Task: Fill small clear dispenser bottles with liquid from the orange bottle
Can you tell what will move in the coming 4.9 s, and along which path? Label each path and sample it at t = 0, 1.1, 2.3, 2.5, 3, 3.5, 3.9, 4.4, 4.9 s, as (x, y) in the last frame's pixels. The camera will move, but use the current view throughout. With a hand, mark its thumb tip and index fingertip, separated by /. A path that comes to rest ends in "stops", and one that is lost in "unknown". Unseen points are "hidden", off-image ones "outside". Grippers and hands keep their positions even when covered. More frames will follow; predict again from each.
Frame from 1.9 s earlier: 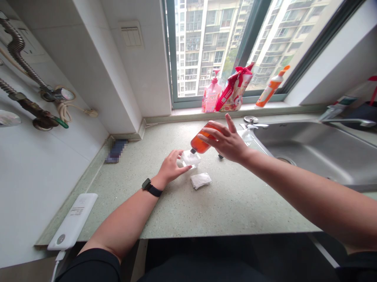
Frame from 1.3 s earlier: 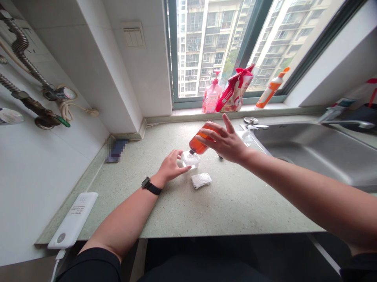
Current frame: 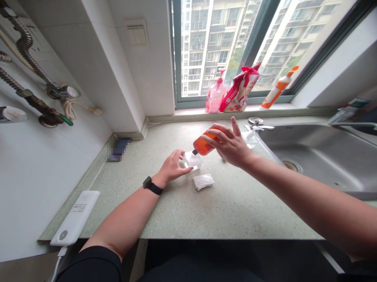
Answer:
orange bottle: (206, 143) (205, 144) (223, 137) stops
folded white tissue: (203, 182) (203, 182) (203, 182) (203, 182) (203, 182) (203, 184) (209, 152) (212, 150) (204, 156)
right hand: (217, 143)/(199, 138) (213, 149)/(205, 136) (218, 144)/(225, 136) (216, 146)/(222, 137) (215, 153)/(216, 155) (203, 178)/(204, 179) (211, 153)/(208, 151) (213, 151)/(213, 154) (205, 158)/(198, 157)

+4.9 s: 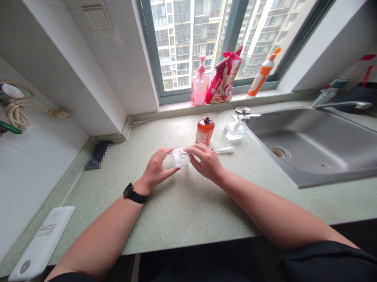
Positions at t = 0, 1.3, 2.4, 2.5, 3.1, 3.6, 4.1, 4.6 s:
folded white tissue: (187, 154) (182, 156) (184, 159) (184, 159) (188, 164) (190, 180) stops
right hand: (189, 154)/(182, 155) (187, 159)/(180, 157) (186, 162)/(180, 160) (187, 162)/(181, 160) (188, 163)/(184, 165) (188, 174)/(183, 174) (220, 142)/(218, 141) (229, 154)/(227, 148)

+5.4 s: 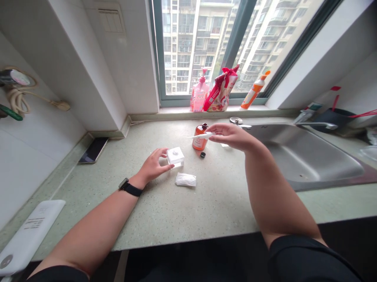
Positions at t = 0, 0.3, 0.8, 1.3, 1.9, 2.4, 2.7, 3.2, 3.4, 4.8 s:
white pump head with tube: (204, 136) (188, 132) (189, 138) (182, 144) (177, 148) (177, 150) (177, 150) (179, 149) (179, 149) (179, 145)
right hand: (207, 139)/(204, 135) (189, 134)/(189, 133) (190, 142)/(187, 141) (184, 149)/(178, 147) (179, 154)/(173, 152) (179, 154)/(172, 152) (179, 154)/(172, 152) (176, 155)/(176, 153) (172, 154)/(182, 154) (173, 150)/(173, 144)

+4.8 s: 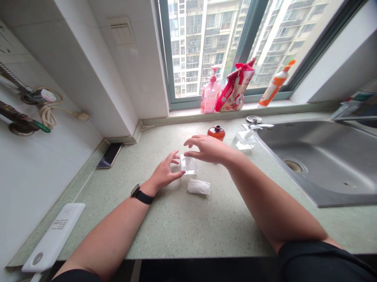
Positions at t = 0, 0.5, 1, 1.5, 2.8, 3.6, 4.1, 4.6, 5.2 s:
orange bottle: (216, 136) (216, 136) (216, 136) (216, 136) (216, 136) (216, 136) (216, 136) (213, 140) (191, 157)
small clear square dispenser bottle: (188, 165) (188, 165) (188, 165) (183, 164) (222, 137) (254, 142) (252, 149) stops
white pump head with tube: (190, 151) (189, 153) (189, 154) (187, 153) (231, 120) (262, 141) stops
left hand: (186, 173)/(180, 151) (186, 173)/(180, 152) (186, 173)/(181, 152) (184, 171)/(180, 155) (181, 164)/(178, 154) (181, 165)/(180, 158) (181, 165)/(181, 158) (180, 165)/(180, 158) (188, 175)/(184, 153)
right hand: (184, 156)/(183, 149) (192, 164)/(184, 155) (188, 163)/(186, 158) (185, 161)/(186, 157) (224, 126)/(225, 124) (260, 144)/(259, 144) (268, 136)/(268, 130) (210, 142)/(223, 125) (187, 167)/(196, 140)

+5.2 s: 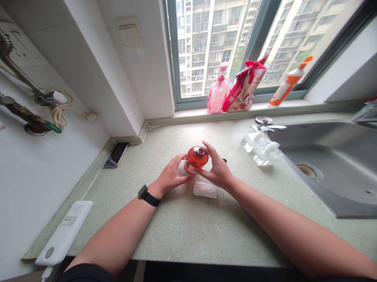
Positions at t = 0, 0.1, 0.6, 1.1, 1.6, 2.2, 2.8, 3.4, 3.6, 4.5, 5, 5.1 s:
orange bottle: (197, 159) (193, 161) (187, 158) stops
small black bottle cap: (224, 161) (224, 161) (224, 161) (225, 160) (218, 153) (205, 140) (198, 143) (200, 150) stops
left hand: (194, 177)/(190, 155) (194, 176)/(190, 155) (191, 171)/(184, 155) (191, 171)/(185, 156) (191, 172)/(186, 157) (191, 171)/(184, 154) (189, 170)/(181, 153) (186, 169)/(182, 153) stops
right hand: (193, 169)/(202, 141) (191, 172)/(199, 143) (220, 160)/(216, 152) (224, 162)/(218, 158) (208, 146)/(206, 148) (203, 136)/(207, 139) (197, 146)/(197, 141) (200, 152)/(194, 151) (200, 153)/(194, 153) (202, 153)/(202, 152) stops

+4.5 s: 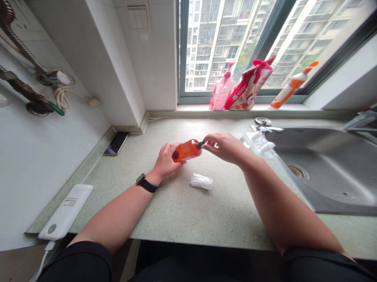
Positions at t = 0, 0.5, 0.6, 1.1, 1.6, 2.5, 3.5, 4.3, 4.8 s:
orange bottle: (187, 150) (187, 151) (188, 151) (187, 150) (201, 145) (235, 139) stops
small black bottle cap: (200, 145) (201, 145) (201, 145) (201, 144) (214, 133) (243, 127) stops
left hand: (184, 162)/(183, 145) (185, 162)/(183, 145) (185, 162)/(183, 145) (185, 162)/(183, 145) (188, 160)/(181, 140) (184, 155)/(183, 146) (185, 157)/(185, 163) (188, 161)/(179, 168) (187, 159)/(179, 167)
right hand: (203, 147)/(203, 147) (200, 147)/(200, 147) (201, 149)/(201, 145) (202, 146)/(201, 146) (217, 133)/(214, 135) (242, 127)/(241, 127) (204, 151)/(205, 157) (199, 158)/(206, 169) (198, 159)/(205, 169)

